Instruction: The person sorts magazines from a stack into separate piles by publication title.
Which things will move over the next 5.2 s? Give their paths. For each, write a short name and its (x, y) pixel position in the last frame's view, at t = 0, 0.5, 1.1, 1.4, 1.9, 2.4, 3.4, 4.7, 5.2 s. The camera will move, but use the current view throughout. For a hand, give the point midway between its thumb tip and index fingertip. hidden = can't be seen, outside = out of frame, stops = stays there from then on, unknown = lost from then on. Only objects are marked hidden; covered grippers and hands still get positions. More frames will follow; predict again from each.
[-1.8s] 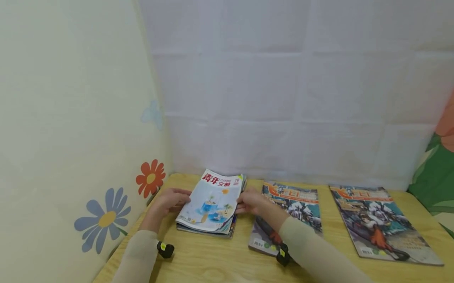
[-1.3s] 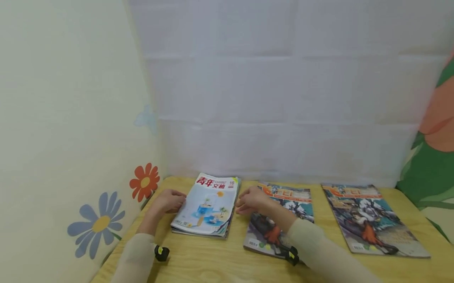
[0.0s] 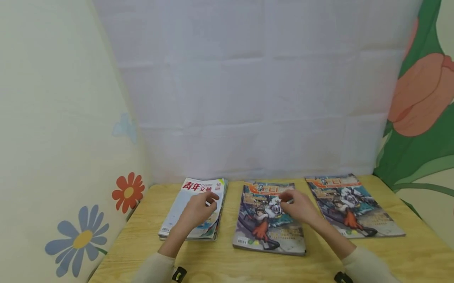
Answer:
comic magazine with orange title: (270, 217) (270, 217) (270, 217) (270, 216) (271, 215) (272, 213) (325, 202) (350, 200) (350, 202)
left hand: (203, 200) (215, 206) (223, 210) (227, 210) (228, 208) (229, 206) (277, 199) (311, 208) (309, 204)
right hand: (264, 200) (279, 203) (283, 207) (283, 206) (283, 205) (284, 203) (332, 190) unknown

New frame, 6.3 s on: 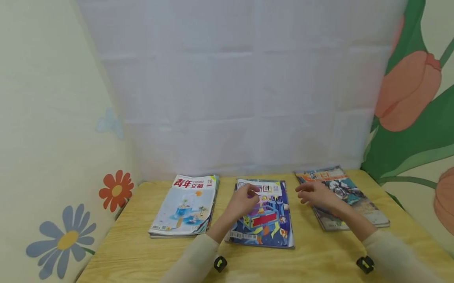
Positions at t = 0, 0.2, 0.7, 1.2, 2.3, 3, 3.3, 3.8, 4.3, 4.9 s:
purple illustrated magazine: (260, 213) (260, 213) (260, 213) (260, 212) (262, 205) (258, 192) (246, 191) (219, 193) (192, 195) (185, 202)
left hand: (244, 193) (236, 192) (222, 190) (221, 204) (228, 194) (220, 186) (209, 186) (183, 187) (158, 189) (151, 195)
right hand: (282, 190) (274, 194) (270, 193) (270, 203) (272, 201) (265, 180) (255, 182) (231, 185) (205, 192) (197, 198)

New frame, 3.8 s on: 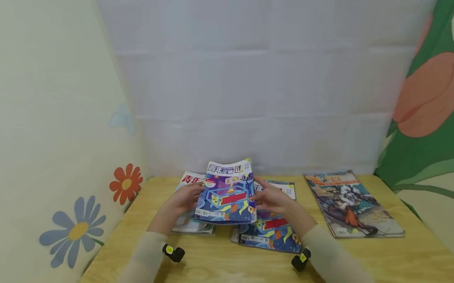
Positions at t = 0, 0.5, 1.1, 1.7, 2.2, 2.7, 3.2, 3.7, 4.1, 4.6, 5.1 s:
purple illustrated magazine: (227, 192) (199, 193) (192, 199) stops
purple illustrated magazine: (271, 219) (271, 219) (271, 219) (271, 219) (271, 219) (271, 219) (271, 219) (270, 218) (275, 217) (277, 214) (278, 205)
left hand: (190, 184) (166, 185) (159, 191) (158, 188) (190, 185) (220, 201) (227, 206) (226, 205) (234, 202) (238, 203) (237, 197)
right hand: (238, 185) (213, 190) (204, 196) (223, 198) (252, 197) (273, 203) (284, 211) (283, 215) (285, 216) (283, 214) (280, 212)

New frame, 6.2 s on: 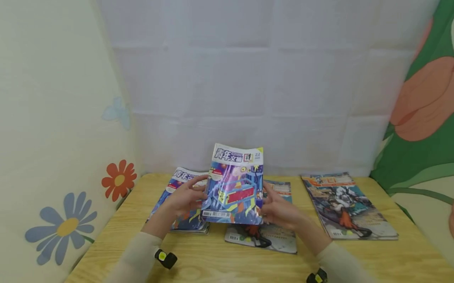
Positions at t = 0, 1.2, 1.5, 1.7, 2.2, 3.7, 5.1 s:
purple illustrated magazine: (235, 185) (188, 195) (187, 198) stops
comic magazine with orange title: (262, 222) (262, 222) (262, 222) (262, 222) (262, 222) (262, 222) (269, 208)
left hand: (195, 185) (152, 191) (153, 192) (152, 191) (153, 181) (219, 204) (229, 196)
right hand: (244, 193) (195, 203) (196, 205) (202, 205) (242, 202) (285, 210) (279, 207)

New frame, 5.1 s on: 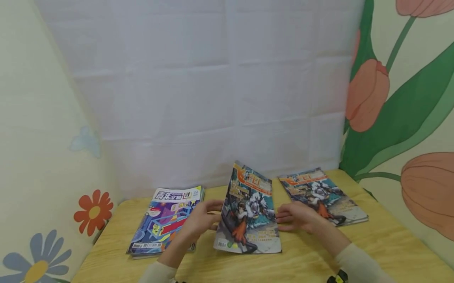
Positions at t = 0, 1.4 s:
comic magazine with orange title: (249, 211) (286, 191)
left hand: (212, 207) (243, 190)
right hand: (262, 210) (298, 185)

